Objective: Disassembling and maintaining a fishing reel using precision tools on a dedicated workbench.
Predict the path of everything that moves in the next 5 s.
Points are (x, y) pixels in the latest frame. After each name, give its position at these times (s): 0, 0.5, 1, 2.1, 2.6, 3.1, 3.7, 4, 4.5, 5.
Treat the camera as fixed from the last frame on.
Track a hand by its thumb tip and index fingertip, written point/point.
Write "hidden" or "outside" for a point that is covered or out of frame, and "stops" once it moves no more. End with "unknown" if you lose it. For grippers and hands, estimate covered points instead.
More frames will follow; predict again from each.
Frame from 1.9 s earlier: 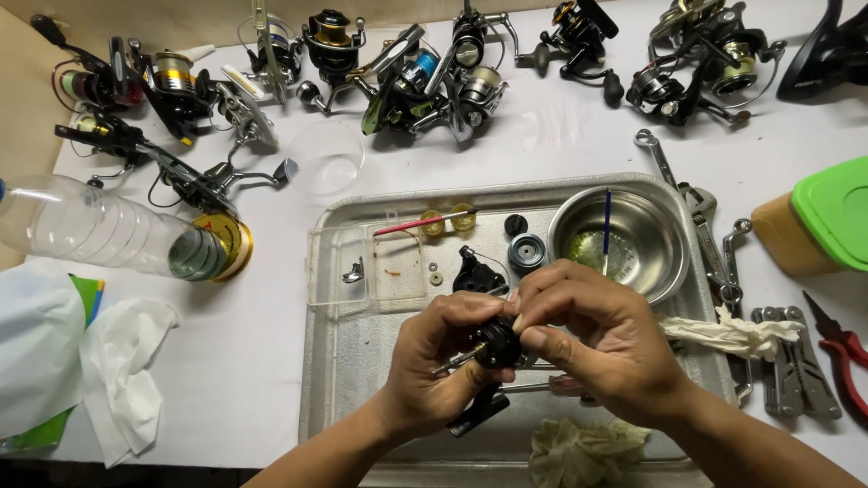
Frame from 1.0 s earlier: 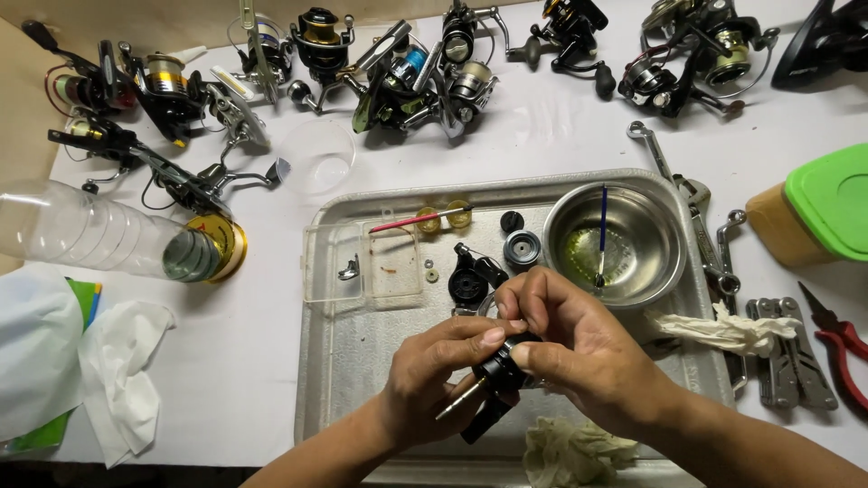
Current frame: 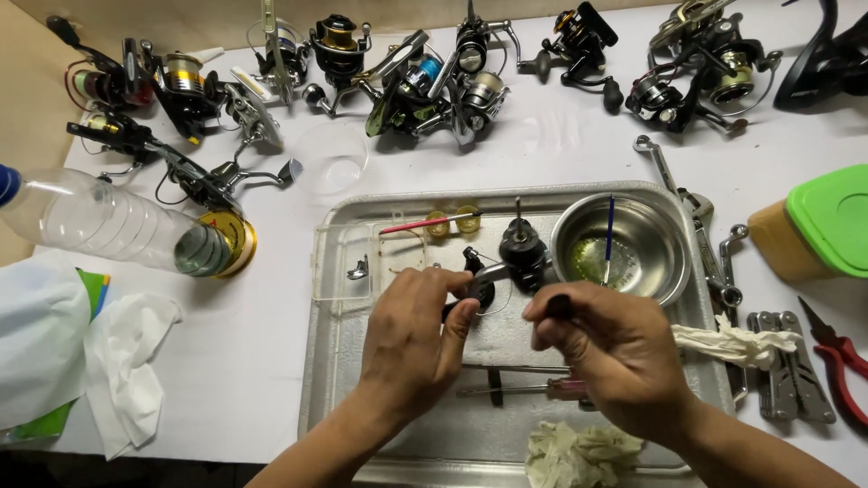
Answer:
black spinning reel body with silver handle: (523, 258) (532, 274) (522, 270) (515, 267) (502, 275) (515, 253) (531, 237) (539, 220) (510, 265) (541, 275)
left hand: (470, 303)/(466, 285) (446, 277)/(444, 263) (471, 307)/(462, 301) (481, 358)/(468, 342) (457, 356)/(445, 341) (491, 353)/(481, 350) (539, 383)/(508, 360) (470, 277)/(448, 259) (529, 387)/(582, 381) (492, 284)/(516, 252)
right hand: (546, 328)/(527, 320) (586, 302)/(566, 306) (561, 304)/(547, 310) (553, 321)/(540, 328) (535, 357)/(525, 351) (586, 281)/(565, 283) (633, 249)/(629, 267) (642, 219)/(635, 247) (621, 233)/(614, 275) (660, 217)/(635, 267)

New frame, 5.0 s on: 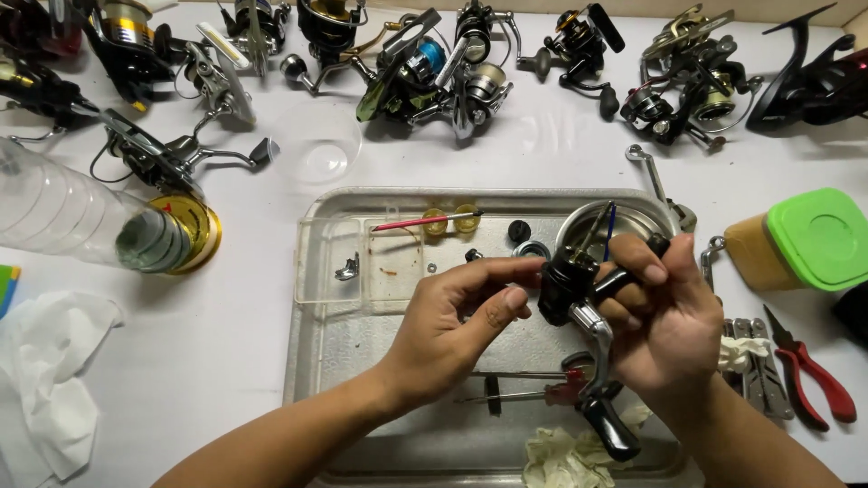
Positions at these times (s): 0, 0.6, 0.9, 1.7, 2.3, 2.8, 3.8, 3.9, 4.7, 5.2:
black spinning reel body with silver handle: (567, 286) (534, 291) (539, 294) (515, 277) (515, 281) (513, 293) (540, 329) stops
left hand: (523, 296)/(543, 262) (505, 286)/(519, 268) (510, 294)/(522, 273) (486, 265)/(505, 255) (495, 299)/(516, 251) (520, 319)/(514, 268) (535, 345)/(533, 316) (536, 344)/(531, 318) (544, 355)/(525, 327) (536, 329)/(531, 323)
right hand: (687, 232)/(658, 281) (624, 240)/(604, 281) (623, 242)/(587, 265) (631, 254)/(595, 283) (649, 259)/(604, 220) (538, 341)/(556, 272) (532, 348)/(549, 301) (535, 346)/(549, 305) (524, 356)/(546, 311) (531, 350)/(550, 305)

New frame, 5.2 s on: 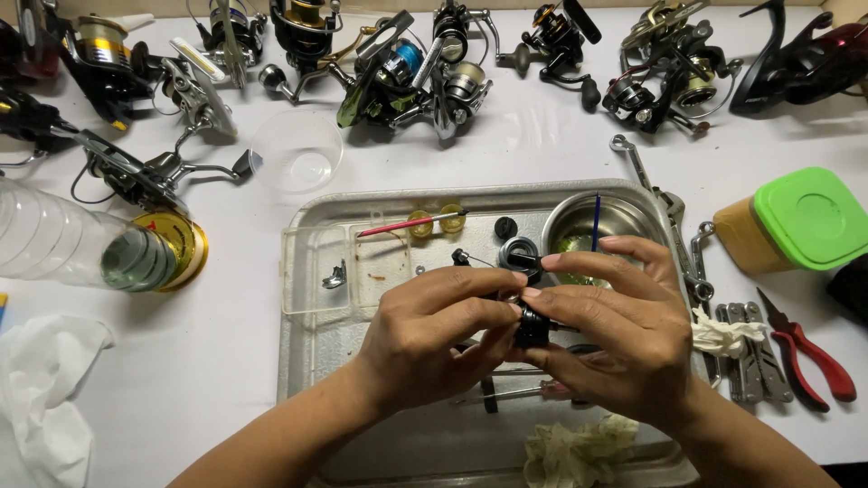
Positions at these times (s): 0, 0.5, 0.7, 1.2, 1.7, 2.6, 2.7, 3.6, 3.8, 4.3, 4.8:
black spinning reel body with silver handle: (523, 327) (528, 336) (528, 340) (528, 344) (521, 296) (549, 227) (555, 230) (522, 265) (524, 266) (554, 265) (575, 237)
left hand: (518, 324)/(513, 318) (521, 332)/(519, 318) (522, 338)/(511, 319) (519, 345)/(511, 331) (510, 307)/(509, 269) (485, 283)/(469, 286) (494, 290)/(477, 285) (464, 270)/(455, 261) (475, 295)/(469, 282) (463, 253)/(455, 245) (489, 275)/(497, 255)
right hand: (516, 345)/(532, 299) (515, 357)/(535, 314) (516, 362)/(535, 315) (516, 366)/(532, 319) (514, 346)/(548, 268) (589, 290)/(571, 287) (603, 277)/(586, 278) (558, 311)/(541, 317) (567, 313)/(550, 319) (620, 302)/(594, 313) (643, 295)/(613, 310)

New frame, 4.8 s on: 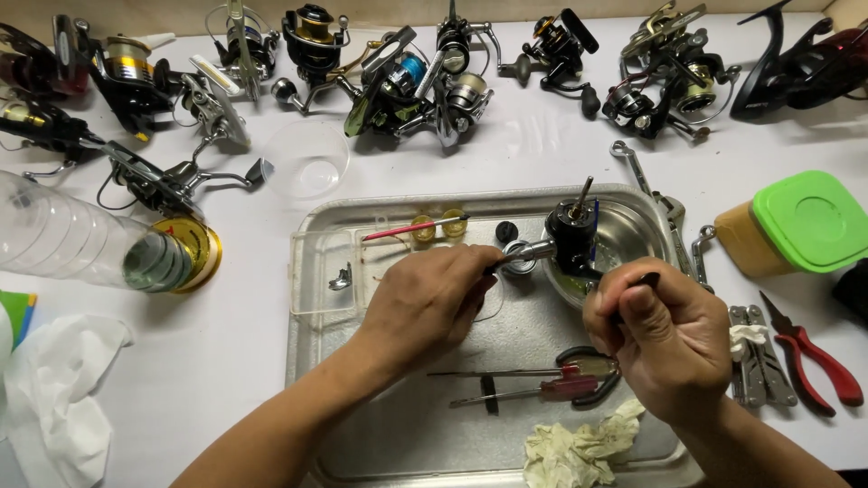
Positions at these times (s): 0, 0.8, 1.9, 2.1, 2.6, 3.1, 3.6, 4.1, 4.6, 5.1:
black spinning reel body with silver handle: (571, 240) (549, 268) (538, 278) (565, 260) (560, 266) (564, 271) (535, 285) (536, 286) (545, 285) (544, 280)
left hand: (489, 278)/(497, 259) (460, 259)/(448, 255) (465, 260)/(453, 260) (475, 274)/(460, 269) (521, 361)/(498, 355) (530, 383)/(503, 386) (487, 320)/(473, 330) (461, 299)/(449, 303) (462, 283)/(444, 281) (467, 286)/(451, 293)
right hand: (635, 295)/(608, 310) (618, 304)/(593, 327) (595, 295)/(580, 328) (634, 290)/(612, 321) (611, 290)/(595, 324) (627, 294)/(610, 326) (590, 302)/(586, 338) (608, 322)/(600, 357) (630, 334)/(616, 367) (627, 305)/(613, 344)

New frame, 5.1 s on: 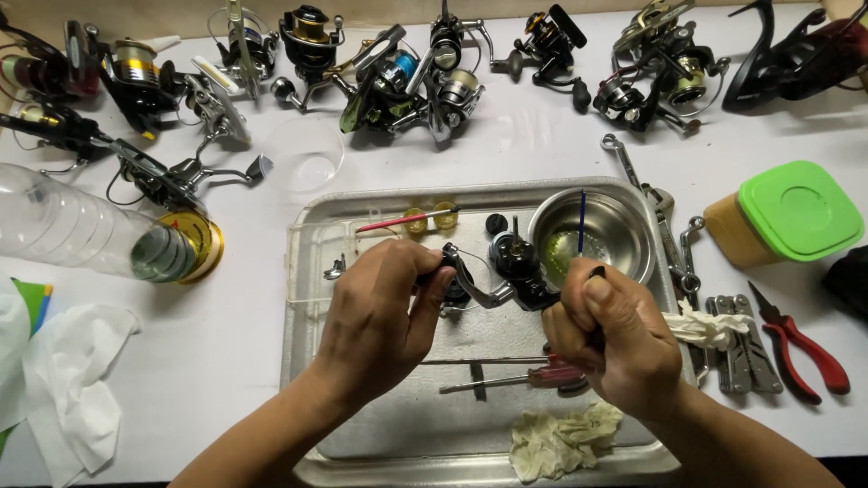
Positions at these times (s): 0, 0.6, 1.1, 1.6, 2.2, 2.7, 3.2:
black spinning reel body with silver handle: (517, 267) (558, 245) (545, 256) (563, 256) (535, 272) (511, 305) (498, 279)
left hand: (445, 273)/(430, 280) (526, 362)/(492, 353) (534, 361)/(501, 364) (473, 302)/(453, 304) (445, 292)/(423, 292) (472, 309)/(494, 273) (500, 296)/(482, 276)
right hand: (593, 289)/(583, 327) (657, 262)/(643, 304) (617, 277)/(610, 315) (651, 304)/(640, 337) (612, 333)/(605, 365) (619, 303)/(621, 339) (586, 260)/(564, 265)

